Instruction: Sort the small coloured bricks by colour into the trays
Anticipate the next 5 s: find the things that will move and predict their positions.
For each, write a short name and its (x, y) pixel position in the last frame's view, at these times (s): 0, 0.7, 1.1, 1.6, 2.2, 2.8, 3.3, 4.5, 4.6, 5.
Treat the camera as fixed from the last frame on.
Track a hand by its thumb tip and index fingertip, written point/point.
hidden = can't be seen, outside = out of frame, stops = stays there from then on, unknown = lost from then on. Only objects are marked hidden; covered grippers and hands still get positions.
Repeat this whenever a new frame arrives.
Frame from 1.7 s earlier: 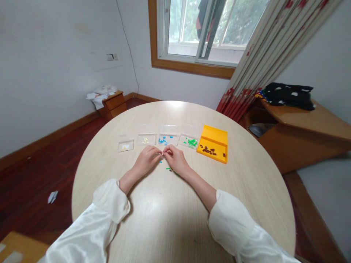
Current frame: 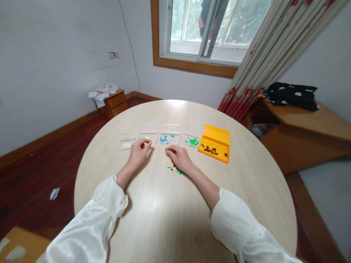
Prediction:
small cream brick: hidden hidden hidden hidden (163, 163) (145, 137) (146, 136) hidden hidden hidden
left hand: (151, 143)/(152, 144) (144, 139)/(146, 140) (146, 138)/(147, 141) (162, 165)/(163, 164) (161, 163)/(163, 165) (143, 140)/(146, 140) (145, 141)/(148, 138) (165, 155)/(168, 154) (169, 158)/(172, 157) (172, 161)/(173, 162)
right hand: (167, 151)/(164, 152) (166, 153)/(165, 152) (166, 153)/(165, 151) (169, 151)/(165, 150) (168, 151)/(164, 149) (168, 149)/(165, 150) (171, 147)/(167, 147) (178, 156)/(176, 155) (179, 159)/(177, 159) (179, 159)/(178, 159)

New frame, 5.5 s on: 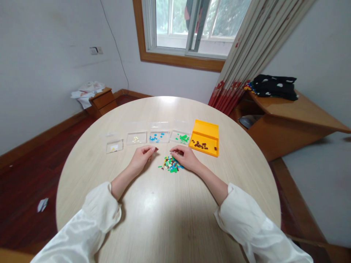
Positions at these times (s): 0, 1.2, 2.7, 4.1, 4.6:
small brown brick: (157, 149) (204, 141) (204, 141) hidden hidden
left hand: (157, 148)/(158, 151) (163, 161)/(170, 161) (164, 160)/(165, 161) (168, 160)/(168, 161) (168, 160)/(165, 157)
right hand: (172, 153)/(169, 154) (206, 141)/(205, 143) (205, 141)/(203, 141) (168, 163)/(163, 160) (171, 160)/(167, 160)

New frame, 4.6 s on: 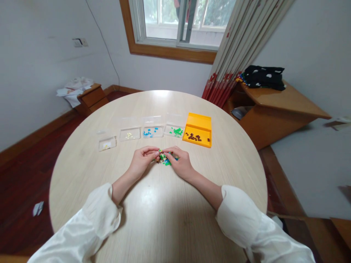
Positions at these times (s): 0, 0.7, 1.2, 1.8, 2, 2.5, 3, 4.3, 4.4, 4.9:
small brown brick: hidden hidden hidden (162, 155) (161, 154) (184, 136) (195, 132) hidden hidden hidden
left hand: (161, 153)/(159, 151) (161, 153)/(157, 152) (162, 154)/(157, 153) (161, 155)/(158, 153) (161, 155)/(159, 153) (155, 149)/(156, 150) (151, 142)/(145, 155) (163, 159)/(162, 152) (162, 159)/(163, 153) (144, 144)/(144, 149)
right hand: (164, 153)/(161, 153) (163, 154)/(160, 155) (162, 155)/(159, 157) (161, 156)/(160, 157) (162, 155)/(161, 155) (185, 139)/(181, 138) (195, 135)/(193, 132) (158, 162)/(157, 160) (160, 160)/(159, 159) (198, 135)/(194, 134)

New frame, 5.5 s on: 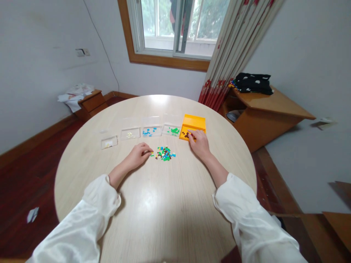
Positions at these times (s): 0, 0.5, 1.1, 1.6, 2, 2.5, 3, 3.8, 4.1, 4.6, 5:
small yellow brick: (152, 153) (151, 151) (150, 149) (145, 145) (107, 138) hidden hidden (103, 144) stops
small green brick: hidden hidden hidden hidden hidden hidden hidden (161, 153) (162, 154) (162, 154) (176, 131)
left hand: (151, 154)/(153, 154) (150, 150)/(151, 151) (149, 150)/(150, 148) (143, 145)/(145, 145) (107, 140)/(108, 140) (105, 141)/(107, 140) (112, 138)/(116, 137) (161, 155)/(162, 154) (160, 155)/(161, 155) (160, 155)/(160, 156) (148, 150)/(151, 152)
right hand: (189, 135)/(186, 132) (170, 149)/(166, 148) (166, 154)/(161, 154) (167, 154)/(162, 154) (167, 153)/(162, 153) (161, 160)/(157, 157) (163, 156)/(158, 155) (163, 154)/(161, 151) (162, 154)/(160, 153) (163, 155)/(160, 156) (176, 139)/(174, 130)

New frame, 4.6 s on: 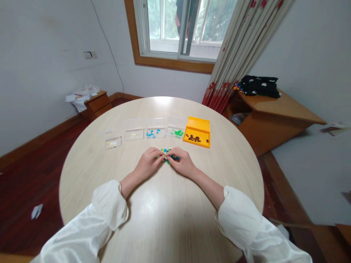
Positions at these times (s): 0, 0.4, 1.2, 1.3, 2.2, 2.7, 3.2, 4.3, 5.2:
small green brick: (166, 156) (181, 132) hidden hidden hidden hidden hidden hidden hidden
thin green brick: (155, 158) (155, 158) (155, 154) (156, 154) (161, 155) (161, 155) (161, 155) (182, 133) hidden
left hand: (164, 156)/(164, 157) (152, 151)/(154, 153) (155, 154)/(156, 156) (155, 153)/(155, 155) (160, 156)/(160, 157) (159, 156)/(159, 156) (160, 155)/(159, 156) (158, 156)/(159, 158) (156, 154)/(161, 152)
right hand: (167, 156)/(164, 157) (180, 140)/(178, 131) (179, 143)/(176, 134) (177, 145)/(173, 138) (164, 156)/(162, 157) (163, 156)/(162, 156) (164, 156)/(161, 157) (182, 141)/(179, 131) (170, 152)/(163, 152)

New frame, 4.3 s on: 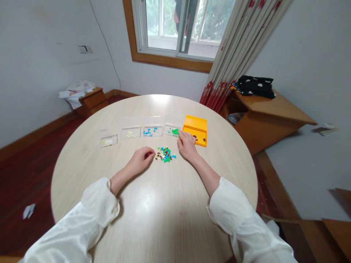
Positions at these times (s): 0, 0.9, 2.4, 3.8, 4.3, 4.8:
small blue brick: hidden hidden (167, 146) (165, 140) (160, 126) hidden
small white brick: hidden hidden hidden (154, 153) (153, 151) (152, 145)
left hand: (154, 155)/(155, 156) (152, 153)/(157, 151) (151, 150)/(154, 149) (154, 153)/(150, 155) (152, 151)/(152, 153) (150, 148)/(153, 145)
right hand: (179, 139)/(176, 130) (167, 151)/(160, 151) (169, 147)/(166, 148) (166, 140)/(164, 139) (160, 126)/(157, 123) (171, 146)/(166, 143)

